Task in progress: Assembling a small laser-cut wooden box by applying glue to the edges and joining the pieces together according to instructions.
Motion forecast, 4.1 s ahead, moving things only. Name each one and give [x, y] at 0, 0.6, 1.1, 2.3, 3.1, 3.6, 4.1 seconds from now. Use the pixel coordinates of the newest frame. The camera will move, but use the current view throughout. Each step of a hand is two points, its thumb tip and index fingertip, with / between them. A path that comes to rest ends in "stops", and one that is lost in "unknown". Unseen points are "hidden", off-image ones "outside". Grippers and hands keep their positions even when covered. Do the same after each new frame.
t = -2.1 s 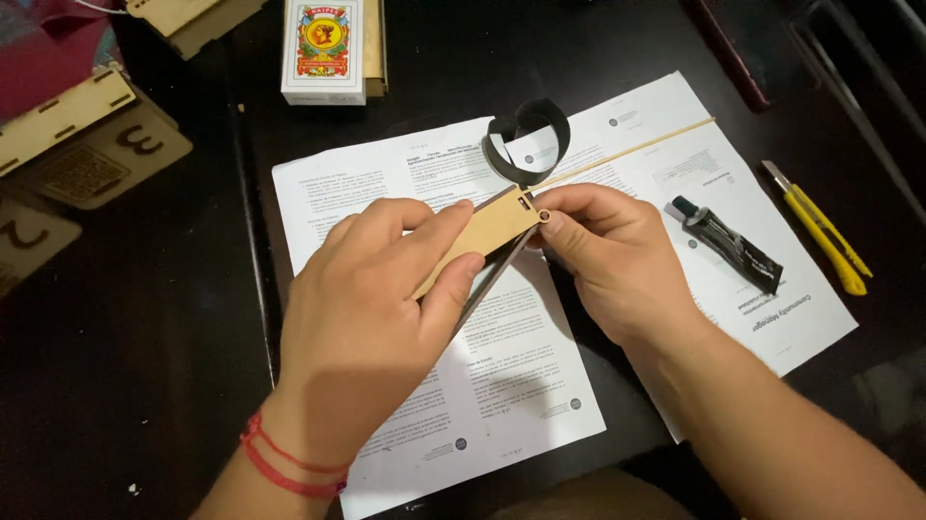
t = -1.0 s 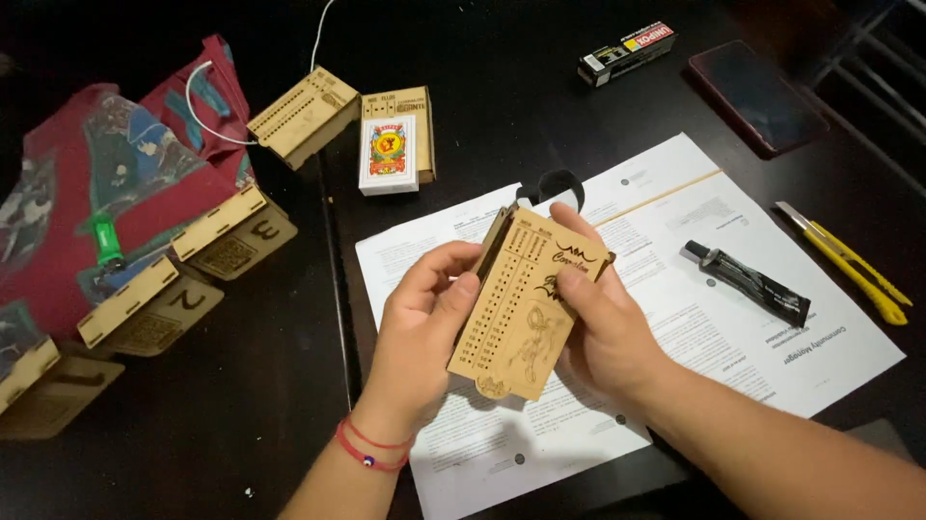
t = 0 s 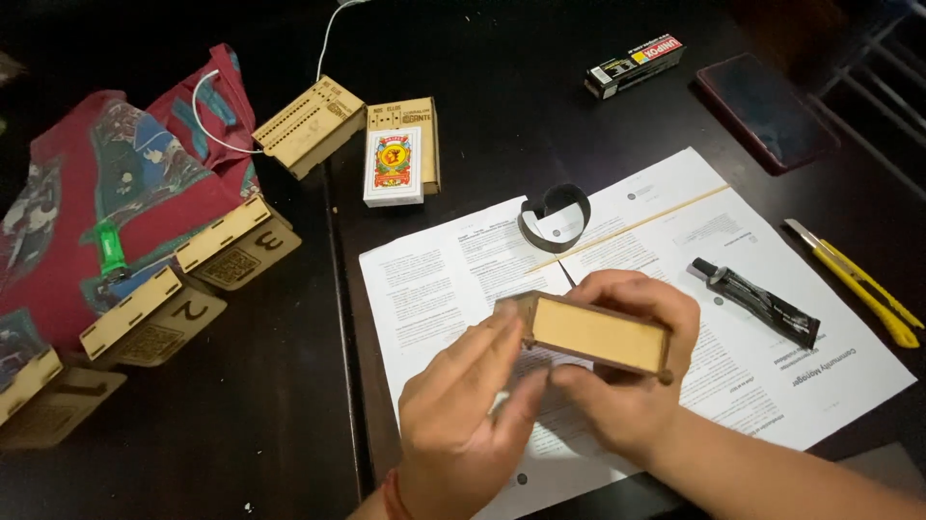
laser-cut wooden box with engraved hinged lid: [590, 338] [528, 361] [540, 381] [549, 318] [569, 304] [565, 300] [575, 292]
left hand: [544, 365]/[514, 324] [567, 448]/[498, 284] [558, 443]/[520, 304] [568, 395]/[499, 252] [581, 428]/[489, 288] [552, 389]/[491, 305] [564, 357]/[502, 262]
right hand: [566, 378]/[626, 298] [557, 485]/[537, 286] [539, 477]/[548, 300] [566, 356]/[562, 239] [606, 294]/[551, 233] [570, 315]/[542, 260] [564, 313]/[553, 260]

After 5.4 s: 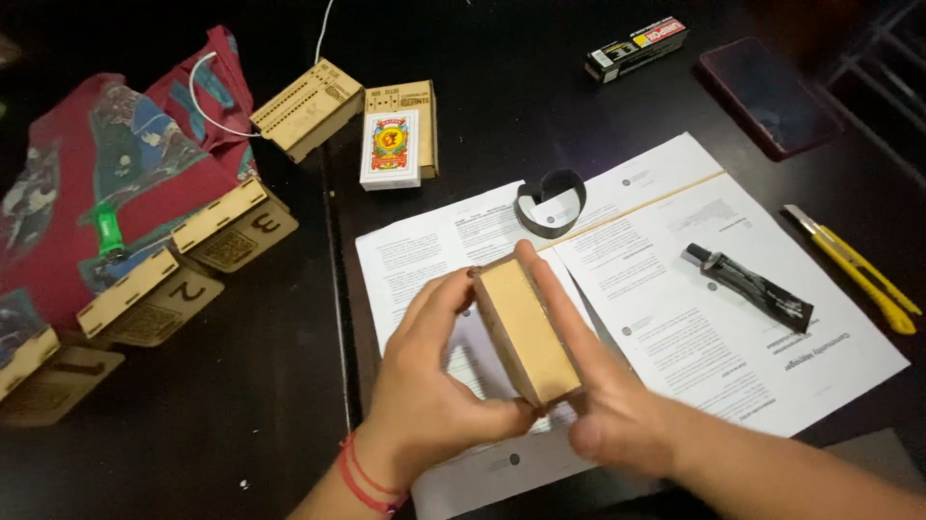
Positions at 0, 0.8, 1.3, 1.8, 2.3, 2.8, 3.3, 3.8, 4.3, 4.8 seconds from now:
laser-cut wooden box with engraved hinged lid: [524, 332] [536, 346] [548, 337] [548, 347] [572, 290] [571, 294] [532, 348] [512, 387] [512, 393] [520, 409]
left hand: [526, 404]/[492, 275] [551, 390]/[495, 280] [541, 351]/[489, 283] [528, 357]/[498, 287] [507, 326]/[468, 238] [517, 350]/[504, 277] [548, 467]/[446, 317] [546, 465]/[435, 337] outside/[472, 291] outside/[494, 329]
right hand: [585, 430]/[523, 249] [523, 453]/[535, 266] [515, 370]/[538, 277] [520, 375]/[538, 286] [629, 283]/[589, 220] [632, 267]/[595, 224] [591, 286]/[532, 295] [538, 316]/[500, 341] [528, 309]/[492, 326] [531, 335]/[494, 332]

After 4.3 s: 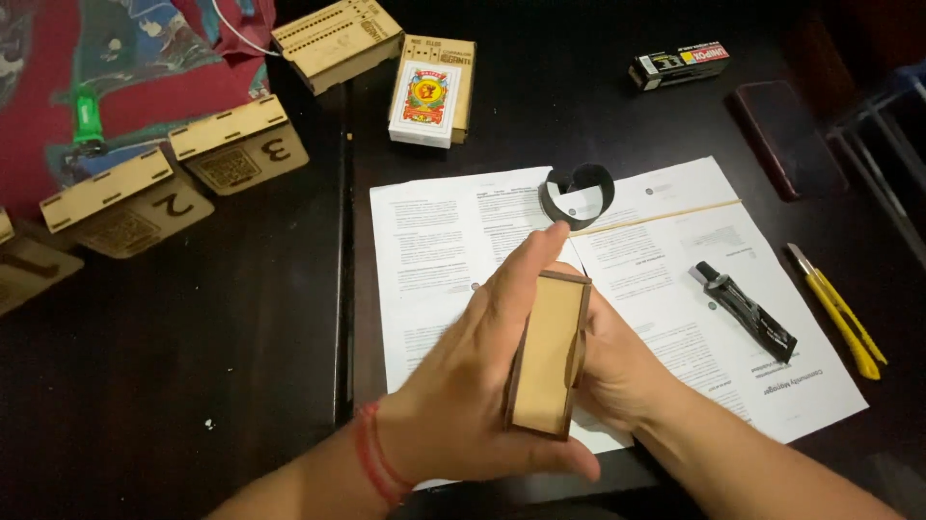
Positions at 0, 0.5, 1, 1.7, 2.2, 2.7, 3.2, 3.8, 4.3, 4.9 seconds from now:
laser-cut wooden box with engraved hinged lid: [547, 354] [559, 369] [566, 407] [572, 402] [602, 301] [583, 306] [561, 310] [597, 304] [596, 326] [553, 313]
left hand: [593, 480]/[543, 241] [599, 506]/[569, 280] outside/[611, 341] outside/[577, 312] [580, 392]/[542, 238] [537, 341]/[528, 272] [544, 332]/[534, 305] [477, 289]/[478, 280] [538, 370]/[528, 292] [527, 319]/[527, 289]
right hand: [564, 279]/[515, 291] [567, 303]/[519, 298] [585, 322]/[534, 296] [585, 356]/[537, 297] [590, 334]/[666, 247] [604, 319]/[646, 268] [579, 331]/[606, 303] [617, 330]/[653, 308] [610, 350]/[649, 325] [572, 311]/[590, 283]

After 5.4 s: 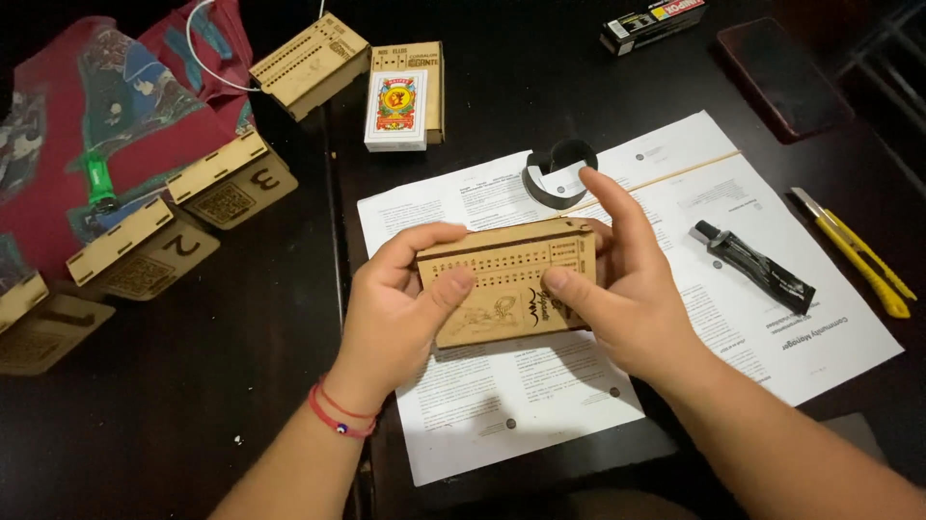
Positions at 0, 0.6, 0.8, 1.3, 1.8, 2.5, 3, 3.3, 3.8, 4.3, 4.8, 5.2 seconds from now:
laser-cut wooden box with engraved hinged lid: [509, 283] [531, 278] [530, 276] [518, 285] [522, 289] [518, 328] [509, 335] [504, 331] [503, 345] [519, 338] [527, 345] [532, 349]
left hand: [468, 273]/[465, 240] [458, 284]/[483, 221] [458, 274]/[484, 223] [474, 279]/[483, 242] [465, 282]/[479, 251] [540, 392]/[495, 238] [540, 413]/[504, 320] [547, 402]/[504, 323] [545, 417]/[488, 270] [537, 433]/[475, 228] [530, 416]/[529, 270] [539, 421]/[533, 269]
right hand: [551, 273]/[585, 177] [586, 237]/[578, 187] [582, 240]/[579, 189] [564, 259]/[562, 190] [544, 361]/[631, 171] [560, 414]/[574, 275] [560, 418]/[543, 326] [562, 370]/[538, 328] [578, 406]/[544, 343] [560, 423]/[571, 326] [538, 434]/[597, 249] [531, 436]/[614, 269]

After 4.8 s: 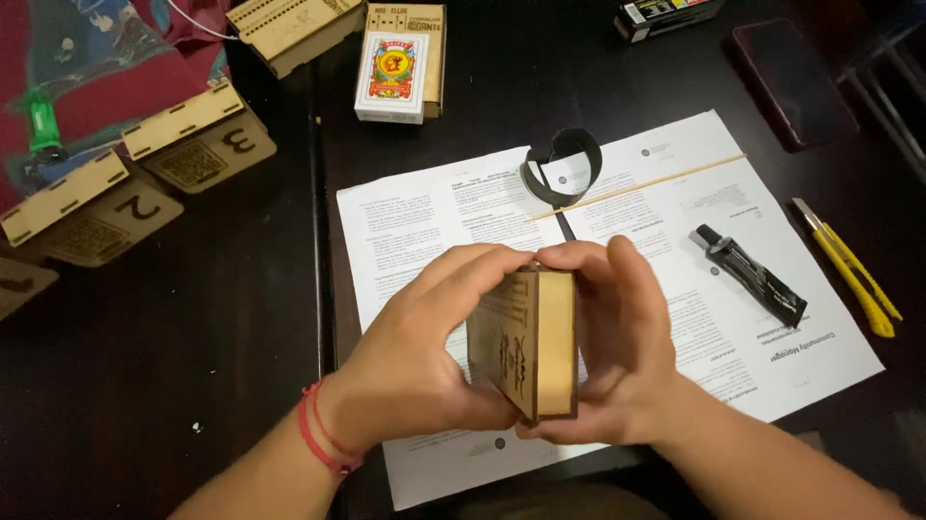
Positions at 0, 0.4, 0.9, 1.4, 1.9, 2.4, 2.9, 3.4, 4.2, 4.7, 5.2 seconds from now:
laser-cut wooden box with engraved hinged lid: [527, 341] [532, 346] [511, 343] [517, 361] [503, 332] [499, 311] [550, 275] [547, 260] [501, 348] [516, 345] [549, 310]
left hand: [523, 416]/[533, 259] [531, 421]/[538, 259] [517, 414]/[511, 255] [525, 432]/[528, 276] [515, 398]/[506, 252] [520, 390]/[493, 225] [528, 393]/[496, 216] [532, 363]/[518, 259] [386, 239]/[431, 241] [424, 263]/[435, 307] [445, 323]/[459, 178]
right hand: [530, 436]/[617, 242] [523, 437]/[638, 267] [556, 475]/[551, 320] [645, 457]/[556, 322] outside/[526, 404] [650, 344]/[586, 311] [559, 310]/[489, 249] [623, 240]/[502, 223] [578, 311]/[446, 330] [592, 306]/[458, 333] [640, 284]/[491, 289]

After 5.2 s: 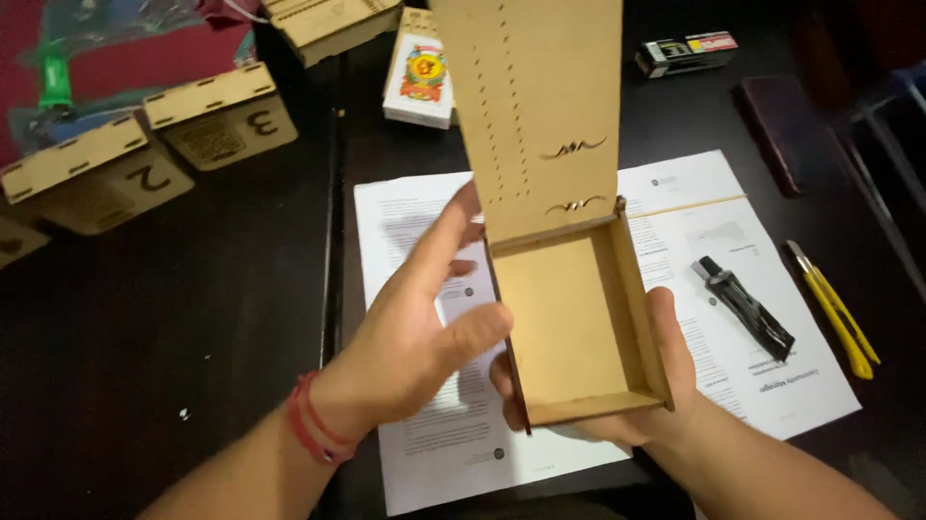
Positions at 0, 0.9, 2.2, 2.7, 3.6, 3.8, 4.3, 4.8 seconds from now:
laser-cut wooden box with engraved hinged lid: [573, 315] [540, 272] [569, 267] [561, 266] [557, 267] [547, 271] [543, 270] [528, 304]
left hand: [498, 310]/[497, 178] [498, 279]/[479, 274] [513, 307]/[501, 214] [523, 265]/[495, 184] [585, 337]/[557, 238] [556, 337]/[538, 268] [539, 298]/[514, 238] [466, 239]/[496, 239]
right hand: [666, 296]/[514, 290] [603, 261]/[562, 233] [644, 258]/[657, 191] [620, 240]/[652, 180] [612, 250]/[609, 211] [608, 255]/[607, 215] [602, 250]/[592, 214] [580, 264]/[561, 233]

